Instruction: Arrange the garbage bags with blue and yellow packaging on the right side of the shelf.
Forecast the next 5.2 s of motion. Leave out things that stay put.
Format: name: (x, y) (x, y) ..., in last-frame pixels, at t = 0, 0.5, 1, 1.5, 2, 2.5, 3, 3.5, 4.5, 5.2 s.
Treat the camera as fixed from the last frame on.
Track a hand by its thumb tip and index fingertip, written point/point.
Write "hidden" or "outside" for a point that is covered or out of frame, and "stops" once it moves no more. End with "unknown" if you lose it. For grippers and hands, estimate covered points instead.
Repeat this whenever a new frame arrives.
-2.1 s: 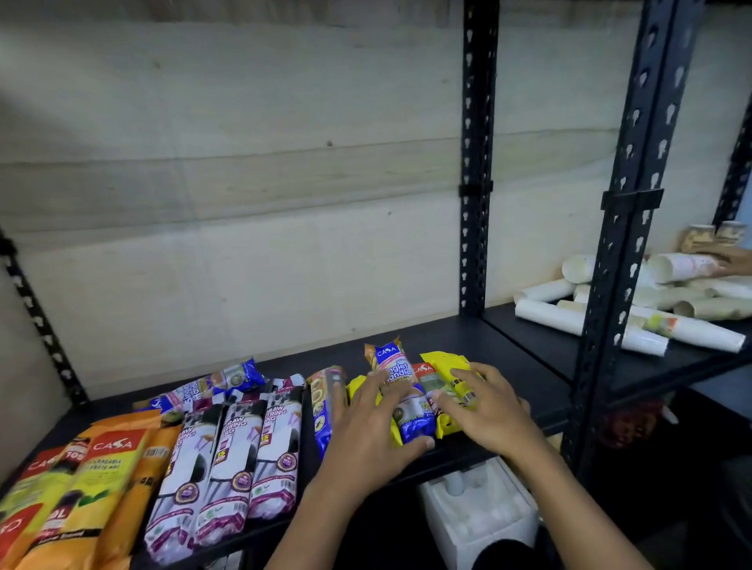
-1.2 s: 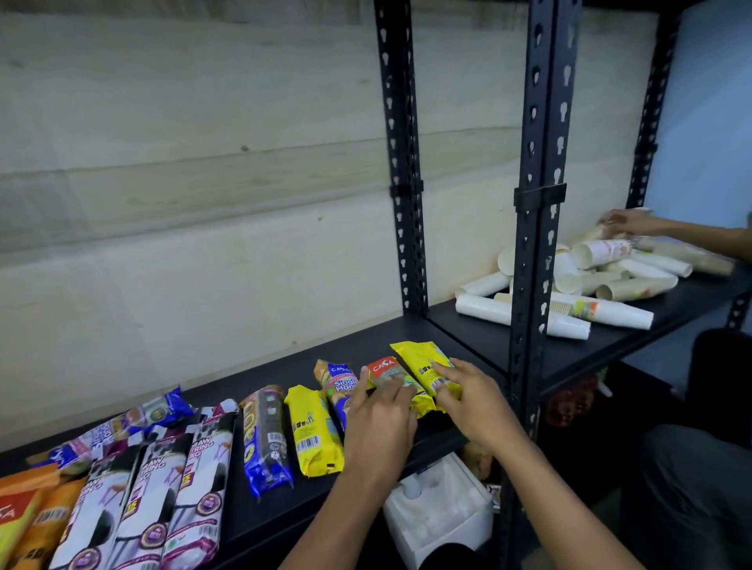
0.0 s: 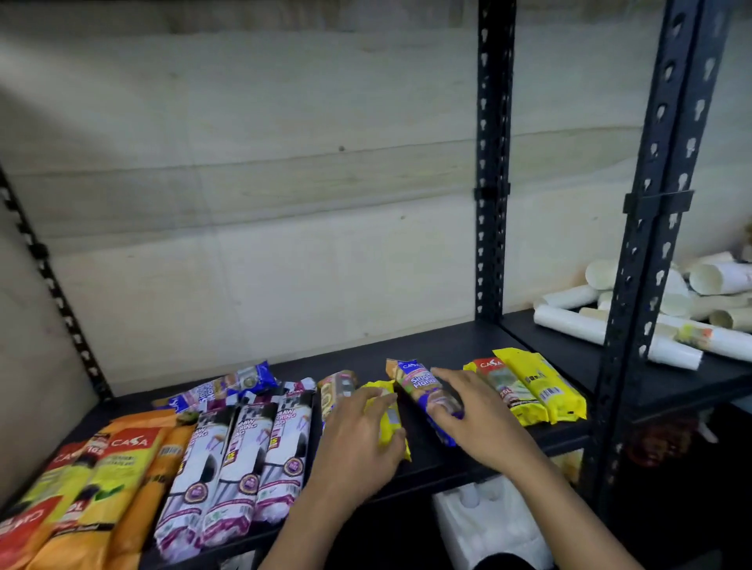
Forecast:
yellow garbage bag pack: (388, 417) (383, 418) (432, 406) (453, 403) (449, 404) stops
blue garbage bag pack: (425, 397) (417, 389) (459, 377) (481, 375) (425, 381) (376, 410) (368, 405) (369, 429) stops
blue garbage bag pack: (336, 397) (336, 397) (336, 397) (336, 397) (336, 397) (332, 426) (329, 425) (328, 451) (328, 407) (326, 428)
left hand: (402, 426)/(397, 393) (395, 459)/(385, 418) (448, 440)/(440, 392) (468, 438)/(459, 388) (383, 420)/(368, 385) (349, 466)/(335, 403) (341, 475)/(325, 406) (305, 516)/(289, 439) (298, 518)/(285, 441) (319, 488)/(299, 431)
right hand: (432, 402)/(433, 367) (425, 417)/(425, 382) (460, 407)/(464, 368) (479, 406)/(484, 369) (424, 409)/(428, 371) (371, 434)/(382, 397) (356, 454)/(338, 402) (363, 493)/(318, 447) (331, 335)/(342, 359) (339, 380)/(329, 365)

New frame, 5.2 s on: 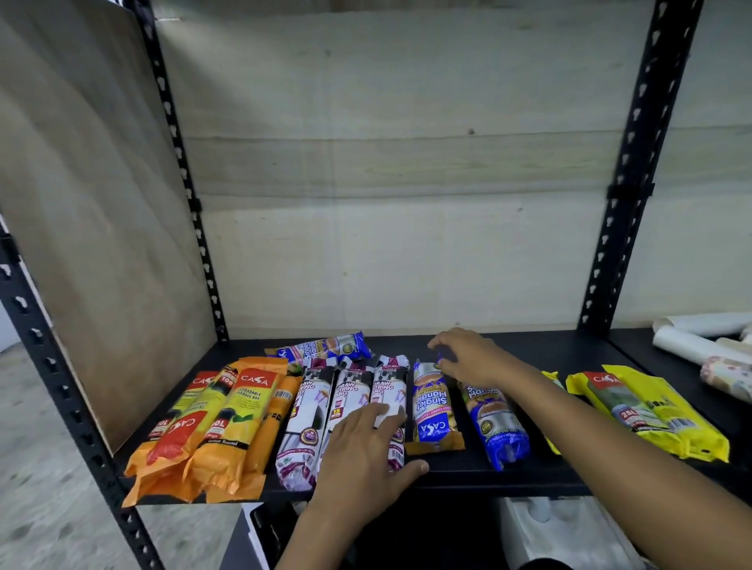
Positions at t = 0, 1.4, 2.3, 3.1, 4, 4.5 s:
blue garbage bag pack: (495, 421) (495, 421) (495, 421) (495, 421) (513, 408) (514, 398)
blue garbage bag pack: (321, 349) (321, 349) (321, 349) (319, 349) (450, 360) (478, 416)
left hand: (425, 461)/(405, 403) (414, 434)/(394, 386) (388, 390)/(379, 375) (351, 360)/(339, 344) (437, 373)/(481, 359) (462, 411)/(503, 413)
right hand: (440, 364)/(429, 347) (408, 362)/(431, 349) (441, 367)/(445, 365) (438, 403)/(439, 396) (505, 408)/(506, 393) (508, 402)/(508, 391)

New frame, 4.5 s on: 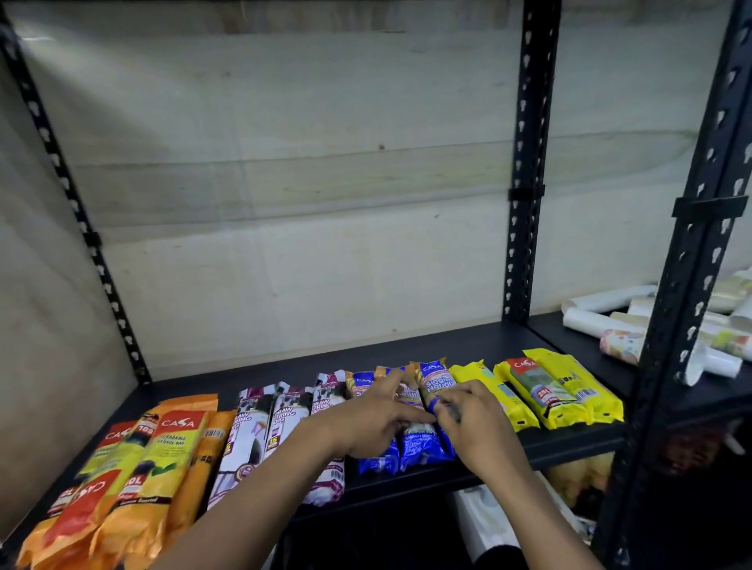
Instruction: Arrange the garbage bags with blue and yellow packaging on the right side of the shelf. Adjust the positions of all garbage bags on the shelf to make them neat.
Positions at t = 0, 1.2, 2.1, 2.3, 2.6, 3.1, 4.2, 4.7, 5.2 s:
yellow garbage bag pack: (576, 383) (576, 383) (576, 383) (576, 383) (572, 381) (572, 382) (565, 374) (552, 383) (552, 383)
left hand: (397, 418)/(436, 412) (481, 395)/(477, 374) (479, 405)/(472, 381) (479, 404)/(473, 386) (522, 399)/(516, 384) (558, 422)/(560, 384) (550, 410)/(542, 386) (364, 410)/(361, 391) (178, 458)/(178, 441)
right hand: (440, 401)/(440, 390) (494, 427)/(492, 385) (515, 402)/(507, 393) (522, 405)/(518, 396) (600, 420)/(590, 374) (600, 443)/(579, 400) (574, 400)/(567, 381) (388, 407)/(384, 385) (187, 464)/(190, 431)

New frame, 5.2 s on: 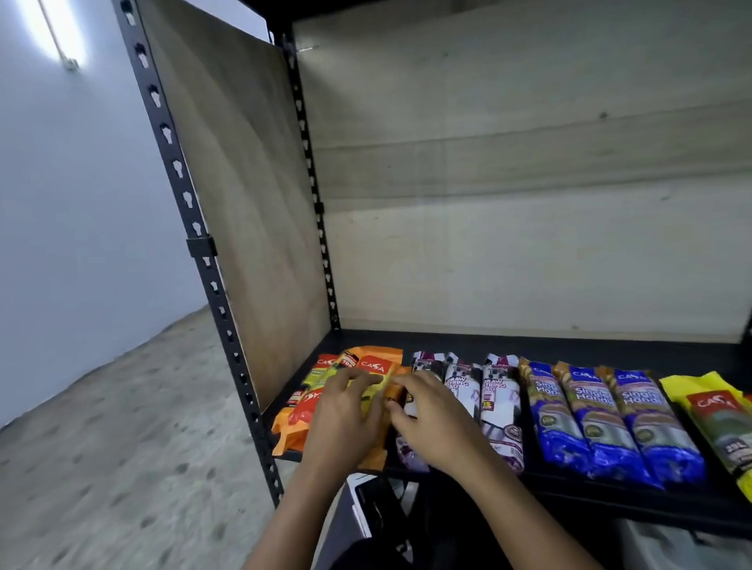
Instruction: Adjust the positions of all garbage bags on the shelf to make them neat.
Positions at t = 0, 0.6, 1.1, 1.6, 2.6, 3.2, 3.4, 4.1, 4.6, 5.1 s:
orange garbage bag pack: (320, 394) (323, 390) (321, 389) (313, 389) (328, 360) (442, 394) (444, 399) (428, 395) stops
orange garbage bag pack: (372, 382) (359, 393) (364, 388) (367, 386) (400, 369) (484, 386) (486, 391) (488, 403) stops
left hand: (380, 392)/(379, 379) (327, 405)/(318, 386) (326, 408)/(293, 396) (323, 401)/(296, 389) (297, 324)/(301, 331) (427, 340)/(424, 352) (435, 358)/(420, 356) (306, 454)/(334, 407) (327, 463)/(338, 427) (310, 412)/(299, 405)
right hand: (390, 399)/(390, 373) (325, 429)/(340, 390) (331, 419)/(348, 392) (346, 409)/(361, 388) (388, 390)/(400, 372) (467, 394)/(475, 372) (471, 400)/(487, 372) (357, 419)/(365, 378) (362, 457)/(349, 407) (376, 452)/(359, 419)

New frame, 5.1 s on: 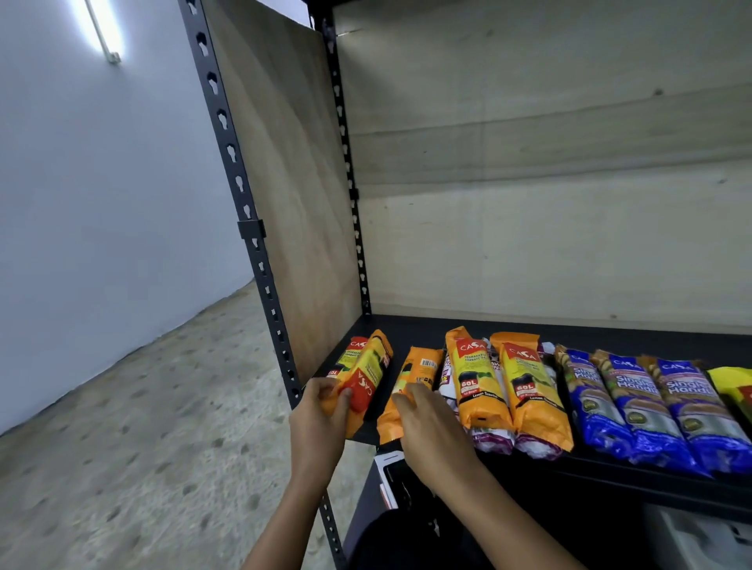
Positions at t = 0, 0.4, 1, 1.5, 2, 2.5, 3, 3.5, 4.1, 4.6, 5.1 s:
orange garbage bag pack: (410, 388) (412, 386) (408, 403) (408, 403) (408, 403) (408, 403) (411, 390) (411, 387) (409, 352) (413, 372) (407, 386)
orange garbage bag pack: (364, 378) (369, 388) (364, 385) (368, 320) (378, 368) (372, 389) stops
left hand: (350, 388)/(340, 382) (366, 410)/(347, 392) (354, 408)/(342, 392) (338, 395)/(342, 369) (337, 411)/(338, 375) (360, 423)/(357, 385) (366, 425)/(359, 387) (367, 426)/(360, 386) (367, 424)/(359, 387) (367, 424)/(359, 385) (369, 422)/(349, 370)
right hand: (414, 429)/(397, 397) (368, 444)/(387, 392) (374, 399)/(343, 385) (364, 312)/(372, 298) (389, 341)/(415, 299) (385, 357)/(393, 330) (413, 450)/(377, 400) (407, 422)/(380, 388) (413, 294)/(410, 290) (423, 340)/(420, 316) (396, 356)/(397, 323)

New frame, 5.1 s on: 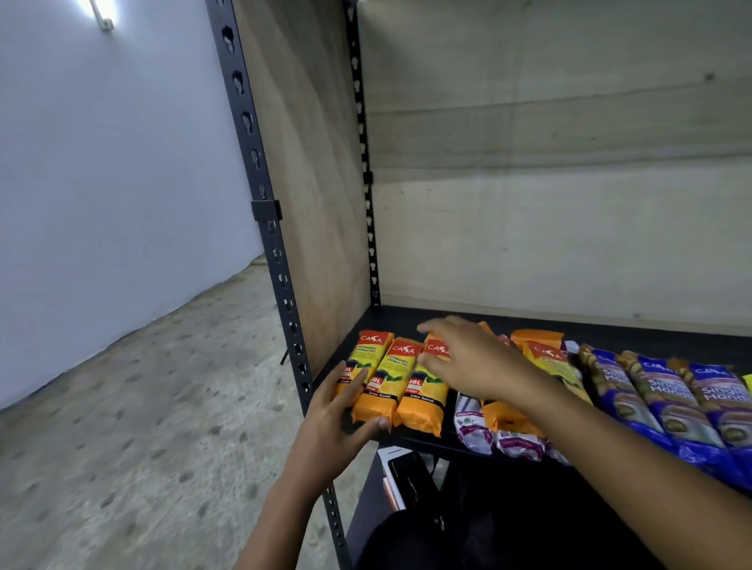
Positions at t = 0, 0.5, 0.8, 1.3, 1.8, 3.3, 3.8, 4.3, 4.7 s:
orange garbage bag pack: (505, 394) (505, 394) (505, 394) (505, 394) (534, 388) (412, 360) (381, 366) (370, 360) (368, 361)
orange garbage bag pack: (552, 374) (552, 374) (552, 374) (552, 374) (588, 397) (454, 361) (420, 368) (410, 362) (409, 363)
orange garbage bag pack: (428, 384) (434, 366) (435, 366) (434, 366) (448, 357) stops
left hand: (388, 422)/(365, 366) (375, 417)/(368, 370) (380, 415)/(374, 369) (382, 413)/(376, 372) (476, 413)/(474, 364) (398, 392)/(398, 362) (384, 421)/(376, 358) (369, 396)/(372, 349) (370, 398)/(370, 352)
right hand: (419, 354)/(419, 318) (383, 417)/(386, 374) (390, 424)/(390, 386) (391, 431)/(391, 391) (499, 380)/(493, 355) (425, 379)/(438, 357) (381, 412)/(410, 350) (386, 398)/(408, 350) (386, 402)/(406, 351)

